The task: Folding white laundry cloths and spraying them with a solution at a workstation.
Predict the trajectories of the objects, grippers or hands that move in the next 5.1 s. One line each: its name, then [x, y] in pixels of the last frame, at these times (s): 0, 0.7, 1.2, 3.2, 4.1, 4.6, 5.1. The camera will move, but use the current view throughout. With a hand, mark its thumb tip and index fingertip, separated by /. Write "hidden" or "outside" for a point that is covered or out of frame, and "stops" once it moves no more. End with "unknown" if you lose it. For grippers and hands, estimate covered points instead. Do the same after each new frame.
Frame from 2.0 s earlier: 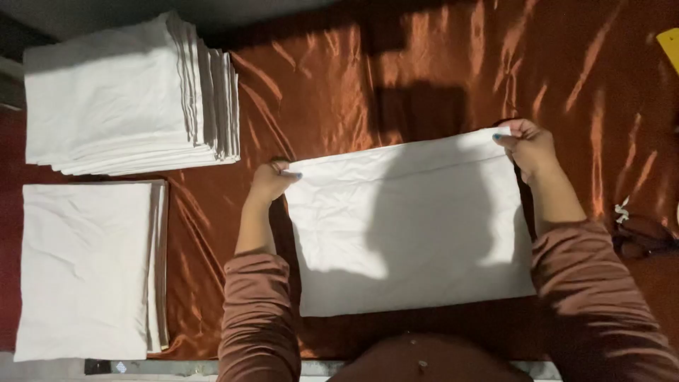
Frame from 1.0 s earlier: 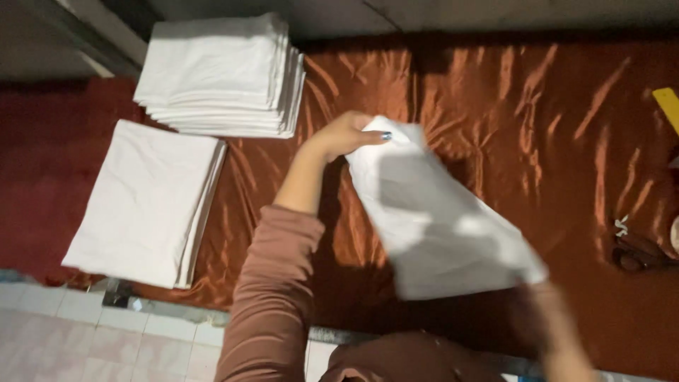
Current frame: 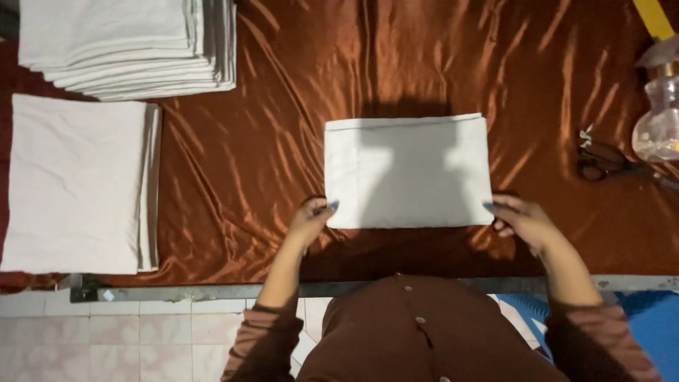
single white cloth: [407, 172] [407, 174] [408, 188] hidden hidden hidden hidden
short stack of folded white cloths: [81, 186] [81, 186] [81, 186] [267, 235] [477, 140] [492, 147] [492, 147]
clear plastic spray bottle: [658, 111] [658, 111] [658, 111] [658, 111] outside outside [607, 261]
left hand: [335, 210]/[335, 209] [373, 175]/[352, 148] [338, 214]/[324, 201] [301, 297]/[300, 290] [414, 187]/[403, 157] [388, 158]/[373, 130] [341, 190]/[330, 171]
right hand: [492, 211]/[487, 203] [440, 163]/[452, 138] [472, 199]/[476, 197] [336, 203]/[334, 196] [673, 97]/outside outside [558, 234]/[564, 199]

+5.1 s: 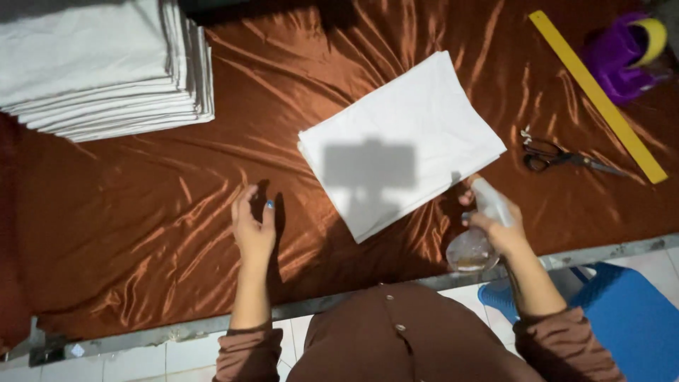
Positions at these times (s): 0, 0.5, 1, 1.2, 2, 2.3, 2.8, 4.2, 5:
short stack of folded white cloths: [399, 144] [399, 144] [399, 144] [396, 151] [390, 147] [392, 145] [402, 156] [397, 164] [394, 154]
clear plastic spray bottle: [481, 229] [462, 229] [478, 232] [506, 234] [454, 259] [480, 256] [454, 256] [446, 264] [483, 265]
left hand: [268, 206]/[254, 188] [309, 214]/[309, 199] [363, 230]/[368, 211] [362, 218]/[363, 208] [356, 202]/[361, 195] [357, 227]/[360, 215] [351, 136]/[363, 122] [359, 131]/[359, 120] [356, 238]/[358, 216]
right hand: [466, 221]/[465, 190] [451, 212]/[450, 187] [473, 209]/[476, 171] [494, 219]/[497, 183] [439, 248]/[429, 215] [470, 246]/[467, 210] [438, 248]/[434, 216] [432, 245]/[433, 214] [466, 242]/[468, 219]

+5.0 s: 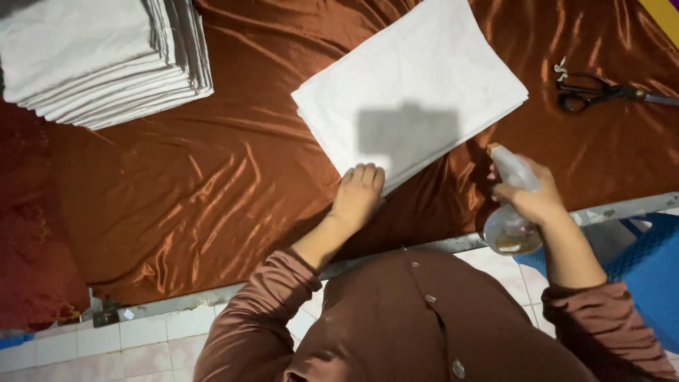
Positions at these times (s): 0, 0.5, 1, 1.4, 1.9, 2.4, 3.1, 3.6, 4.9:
short stack of folded white cloths: [407, 93] [406, 95] [408, 96] [405, 100] [408, 93] [406, 101] [406, 114] [401, 119] [397, 109]
clear plastic spray bottle: [515, 207] [526, 208] [447, 222] [456, 223] [518, 215] [469, 208] [484, 201] [490, 190] [450, 147]
left hand: [377, 194]/[377, 172] [371, 185]/[375, 168] [375, 53]/[376, 45] [369, 91]/[375, 84] [371, 187]/[375, 177] [374, 72]/[377, 65] [377, 197]/[382, 187] [378, 209]/[380, 182] [351, 143]/[340, 125]
right hand: [496, 190]/[496, 165] [509, 194]/[511, 162] [429, 211]/[424, 184] [440, 213]/[437, 185] [502, 207]/[501, 169] [448, 206]/[445, 170] [465, 189]/[458, 149] [483, 177]/[478, 135] [437, 136]/[430, 102]

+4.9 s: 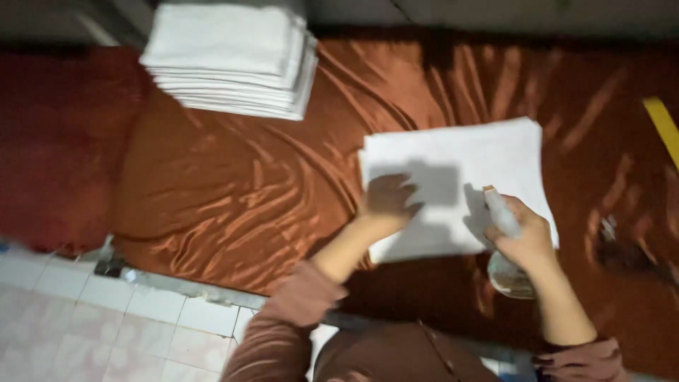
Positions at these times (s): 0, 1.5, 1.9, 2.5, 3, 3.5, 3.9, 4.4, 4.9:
short stack of folded white cloths: [456, 191] hidden hidden [467, 211] stops
tall stack of folded white cloths: [228, 59] [215, 90] [203, 95] [221, 157] [177, 170] [177, 170] [177, 170] [237, 183] [254, 173]
clear plastic spray bottle: [509, 249] hidden hidden [262, 232] [262, 232] [275, 269] [271, 230] [342, 256] [364, 306]
left hand: [417, 209]/[411, 189] [166, 100]/[192, 107] [141, 124]/[171, 130] [177, 164]/[197, 170] [183, 214]/[174, 210] [174, 297]/[166, 288] [183, 322]/[186, 315] [251, 239]/[249, 230] [310, 198]/[309, 169]
right hand: [496, 233]/[499, 201] [292, 75]/[300, 93] [263, 30]/[276, 37] [349, 67]/[361, 54] [305, 231]/[316, 184] [254, 247]/[246, 219] [258, 204]/[242, 180] [345, 231]/[331, 189] [349, 292]/[339, 252]

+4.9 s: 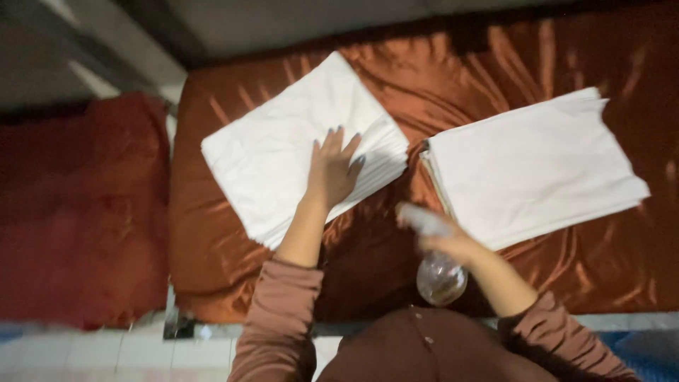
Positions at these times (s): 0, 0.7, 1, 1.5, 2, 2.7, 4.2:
tall stack of folded white cloths: [303, 149] [298, 161] [298, 150] [294, 155] [298, 160] stops
clear plastic spray bottle: [437, 260] [389, 243] [420, 206] [423, 221] [398, 232] [392, 217] [389, 211]
left hand: [362, 163]/[355, 135] [244, 111]/[261, 110] [307, 125]/[309, 129] [341, 154]/[335, 137] [283, 132]/[291, 126] [248, 125]/[260, 122] [230, 108]/[232, 99]
right hand: [419, 249]/[400, 213] [365, 230]/[358, 221] [432, 216]/[415, 191] [420, 190]/[402, 165] [376, 205]/[366, 192] [376, 206]/[363, 186] [378, 210]/[357, 171]

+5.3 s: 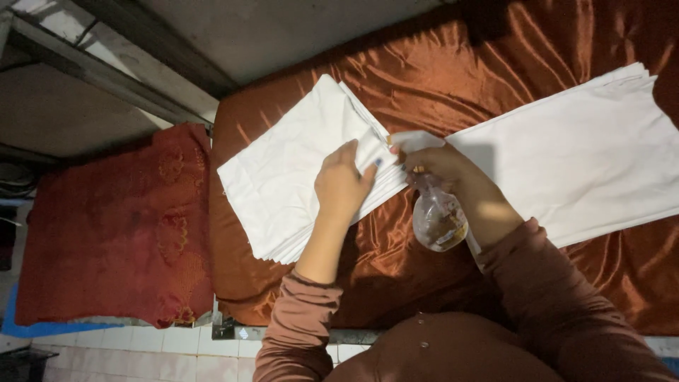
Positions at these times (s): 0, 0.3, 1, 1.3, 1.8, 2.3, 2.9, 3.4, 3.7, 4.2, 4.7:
clear plastic spray bottle: [433, 197] [431, 197] [429, 203] [430, 200] [403, 239] [439, 198] [419, 202] [432, 209] [411, 240] [431, 194] [405, 189]
left hand: [370, 163]/[354, 144] [349, 157]/[334, 148] [294, 146]/[300, 142] [285, 146]/[292, 144] [256, 141]/[264, 139] [315, 152]/[320, 154] [369, 183]/[345, 156] [253, 144]/[251, 138] [263, 144]/[262, 138] [319, 161]/[315, 154] [361, 176]/[339, 149]
right hand: [406, 166]/[395, 154] [409, 172]/[395, 155] [413, 187]/[392, 161] [411, 183]/[403, 164] [380, 237]/[369, 232] [422, 163]/[410, 148] [394, 180]/[374, 160] [407, 194]/[394, 160] [386, 231]/[357, 206] [401, 170]/[392, 148] [388, 163]/[358, 138]

